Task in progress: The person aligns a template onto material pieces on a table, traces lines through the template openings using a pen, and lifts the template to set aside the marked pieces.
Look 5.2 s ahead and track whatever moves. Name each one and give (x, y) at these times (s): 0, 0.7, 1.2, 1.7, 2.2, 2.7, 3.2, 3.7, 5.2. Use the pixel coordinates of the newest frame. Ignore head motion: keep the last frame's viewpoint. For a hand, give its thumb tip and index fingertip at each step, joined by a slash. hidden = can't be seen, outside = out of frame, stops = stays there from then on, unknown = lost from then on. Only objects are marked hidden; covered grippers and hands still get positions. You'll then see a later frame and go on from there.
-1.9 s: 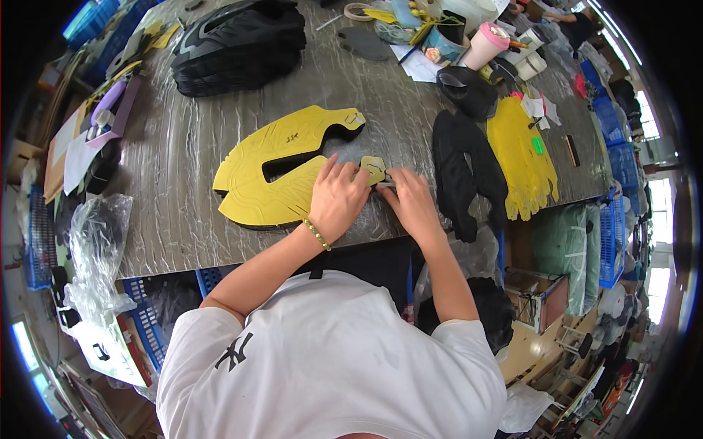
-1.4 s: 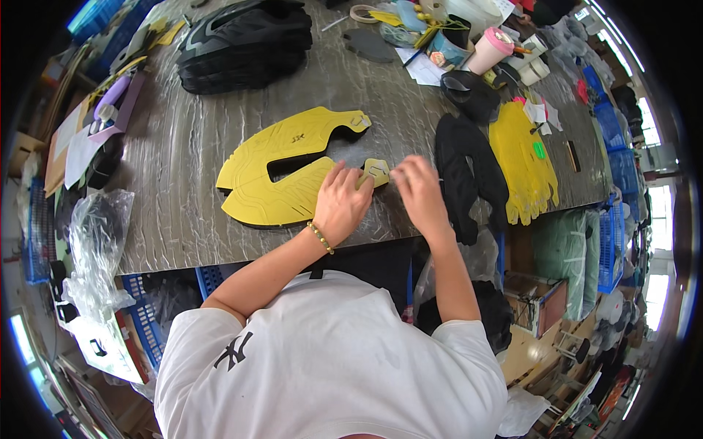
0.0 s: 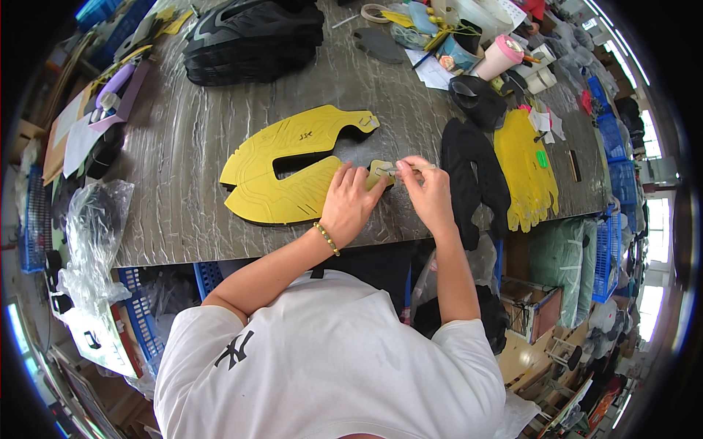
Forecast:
silver marking pen: (404, 170) (421, 176) (461, 118) (484, 72) hidden hidden hidden (445, 146) hidden
curled black fabric piece: (478, 102) (478, 102) (478, 102) (490, 71) (85, 186) (56, 212) (58, 207) (58, 207) hidden
left hand: (370, 193)/(383, 177) (371, 194)/(385, 177) (298, 140)/(285, 108) (279, 122)/(282, 109) (89, 177)/(91, 155) (55, 184)/(63, 196) (251, 118)/(248, 102) (299, 142)/(285, 112) (284, 123)/(294, 110)
right hand: (400, 166)/(399, 167) (409, 172)/(409, 173) (465, 123)/(466, 111) (490, 97)/(492, 91) (250, 145)/(219, 130) (386, 92)/(388, 58) (447, 126)/(437, 115) (450, 152)/(443, 144) (517, 173)/(515, 170)

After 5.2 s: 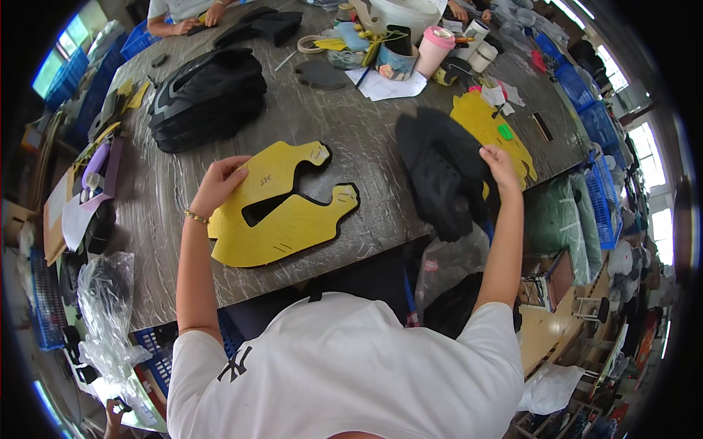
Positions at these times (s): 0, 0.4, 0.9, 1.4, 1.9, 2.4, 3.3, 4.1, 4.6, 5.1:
yellow shoe-upper template: (280, 219) (282, 219) (284, 218) (278, 216) (264, 225) stops
silver marking pen: hidden (461, 156) (359, 204) (374, 152) (330, 138) (334, 144) (351, 143) (359, 206) (371, 183) (368, 188)
black shoe-upper piece: (439, 170) (426, 170) (411, 163) stops
left hand: (247, 174)/(254, 160) (299, 167)/(297, 152) (306, 160)/(303, 155) (307, 162)/(305, 155) (309, 163)/(308, 154) (309, 163)/(309, 155) (311, 164)/(314, 157) (344, 214)/(340, 205) stops
right hand: (479, 152)/(477, 149) (460, 155)/(467, 149) (353, 215)/(352, 197) (362, 145)/(361, 146) (318, 140)/(324, 141) (325, 147)/(327, 149) (340, 143)/(342, 146) (361, 211)/(362, 198) (360, 181)/(361, 184) (354, 191)/(356, 191)

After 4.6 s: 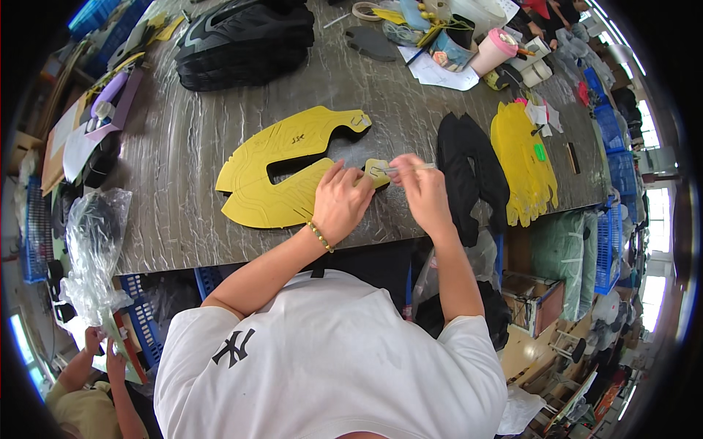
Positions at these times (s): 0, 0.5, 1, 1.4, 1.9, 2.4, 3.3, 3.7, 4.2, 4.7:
yellow shoe-upper template: (292, 191) (292, 191) (292, 191) (292, 191) (292, 191) (272, 191) (248, 213) (305, 184) stops
silver marking pen: (409, 168) (405, 172) (402, 166) (415, 171) (443, 158) (416, 112) hidden hidden hidden hidden
black shoe-upper piece: hidden hidden hidden hidden hidden hidden (333, 154) (467, 174) (460, 170) (469, 160)
left hand: (370, 192)/(366, 188) (372, 193)/(370, 186) (367, 194)/(378, 180) (371, 193)/(379, 180) (323, 142)/(300, 109) (291, 129)/(276, 112) (191, 129)/(204, 121) (286, 123)/(290, 117) (343, 138)/(342, 122) (340, 137)/(339, 116)
right hand: (399, 163)/(398, 166) (390, 172)/(391, 171) (390, 164)/(390, 165) (401, 169)/(401, 169) (432, 150)/(429, 156) (420, 111)/(412, 112) (384, 149)/(385, 132) (505, 169)/(504, 167) (491, 172)/(500, 167) (375, 202)/(382, 173)

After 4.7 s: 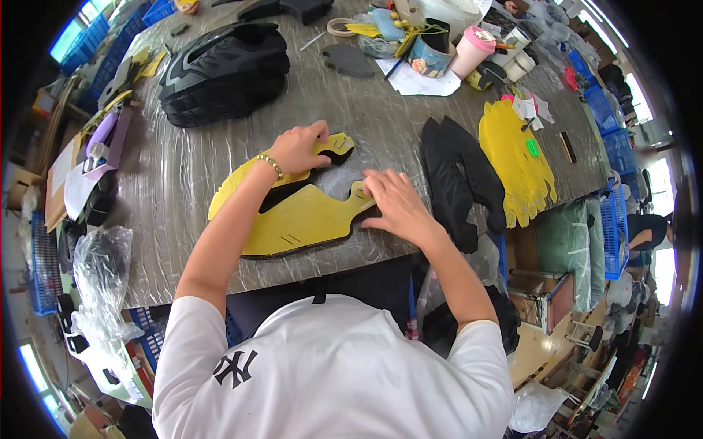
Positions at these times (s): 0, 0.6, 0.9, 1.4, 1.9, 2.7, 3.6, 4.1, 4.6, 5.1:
yellow shoe-upper template: (294, 211) (295, 210) (295, 211) (295, 211) (278, 219) stops
silver marking pen: hidden (375, 195) (372, 187) (371, 135) (350, 132) (364, 126) (417, 160) (374, 202) (408, 180) (385, 188)
left hand: (326, 161)/(323, 140) (331, 153)/(327, 126) (326, 150)/(322, 145) (327, 150)/(325, 143) (329, 151)/(326, 143) (329, 153)/(331, 143) (345, 185)/(343, 169) (358, 209)/(354, 203) stops
right hand: (367, 222)/(370, 193) (371, 217)/(377, 191) (370, 209)/(371, 185) (373, 123)/(366, 134) (341, 130)/(347, 133) (356, 124)/(358, 128) (409, 158)/(407, 159) (376, 208)/(378, 195) (395, 175)/(390, 183) (370, 189)/(372, 185)

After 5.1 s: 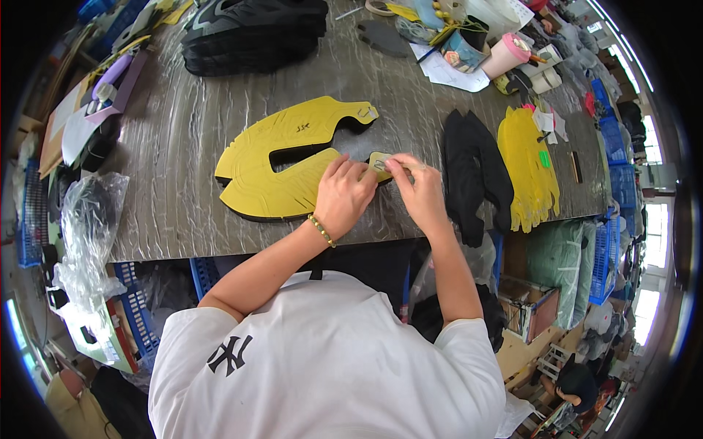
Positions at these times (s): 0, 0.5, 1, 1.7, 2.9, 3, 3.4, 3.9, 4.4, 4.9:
yellow shoe-upper template: (292, 179) (292, 179) (292, 179) (292, 179) (143, 262) (158, 244) (281, 183) (305, 175) (317, 177) (319, 169)
silver marking pen: (404, 166) (404, 163) (413, 166) (449, 158) (328, 102) (332, 97) (350, 120) (372, 150) (393, 182) hidden
black shoe-upper piece: hidden hidden hidden hidden (298, 173) (300, 170) (471, 135) (462, 169) (477, 163) (477, 163)
left hand: (373, 185)/(370, 180) (372, 187)/(380, 171) (371, 187)/(381, 173) (345, 146)/(333, 108) (86, 201)/(88, 185) (98, 184)/(101, 167) (244, 101)/(258, 90) (305, 117)/(308, 99) (344, 118)/(341, 109) (344, 118)/(343, 111)
right hand: (390, 164)/(391, 161) (394, 160)/(395, 160) (405, 160)/(405, 162) (441, 150)/(439, 151) (305, 128)/(296, 109) (302, 122)/(299, 106) (521, 145)/(516, 136) (500, 167)/(503, 164) (384, 188)/(389, 169) (379, 187)/(381, 168)

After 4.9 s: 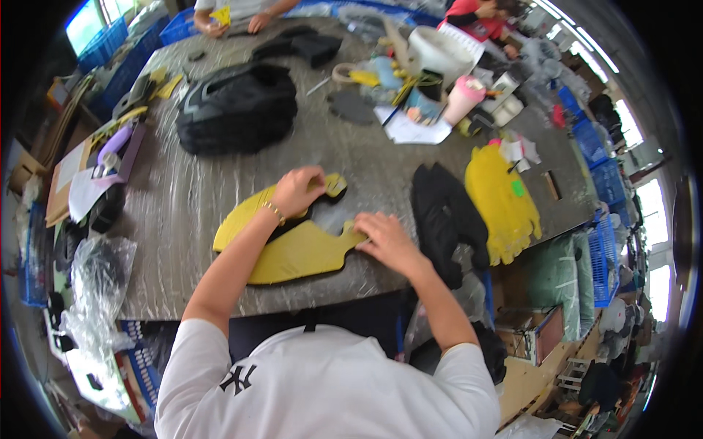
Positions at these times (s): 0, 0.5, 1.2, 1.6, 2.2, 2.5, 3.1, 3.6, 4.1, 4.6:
yellow shoe-upper template: (297, 244) (289, 257) (276, 252) stops
silver marking pen: hidden hidden (351, 177) (350, 179) (359, 177) (364, 170) (359, 177) (363, 211) (365, 243) (385, 226)
left hand: (322, 191)/(320, 184) (334, 195)/(330, 188) (328, 193)/(326, 186) (328, 193)/(325, 186) (328, 194)/(329, 186) (327, 194)/(332, 186) (328, 194)/(334, 188) (348, 238)/(344, 224) (353, 248)/(351, 237) (351, 249)/(347, 245)
right hand: (359, 250)/(359, 233) (386, 175)/(382, 175) (343, 173)/(346, 180) (343, 177)/(345, 181) (351, 176)/(352, 179) (354, 167)/(356, 171) (352, 174)/(355, 178) (393, 213)/(390, 214) (372, 249)/(370, 234) (377, 221)/(375, 225)

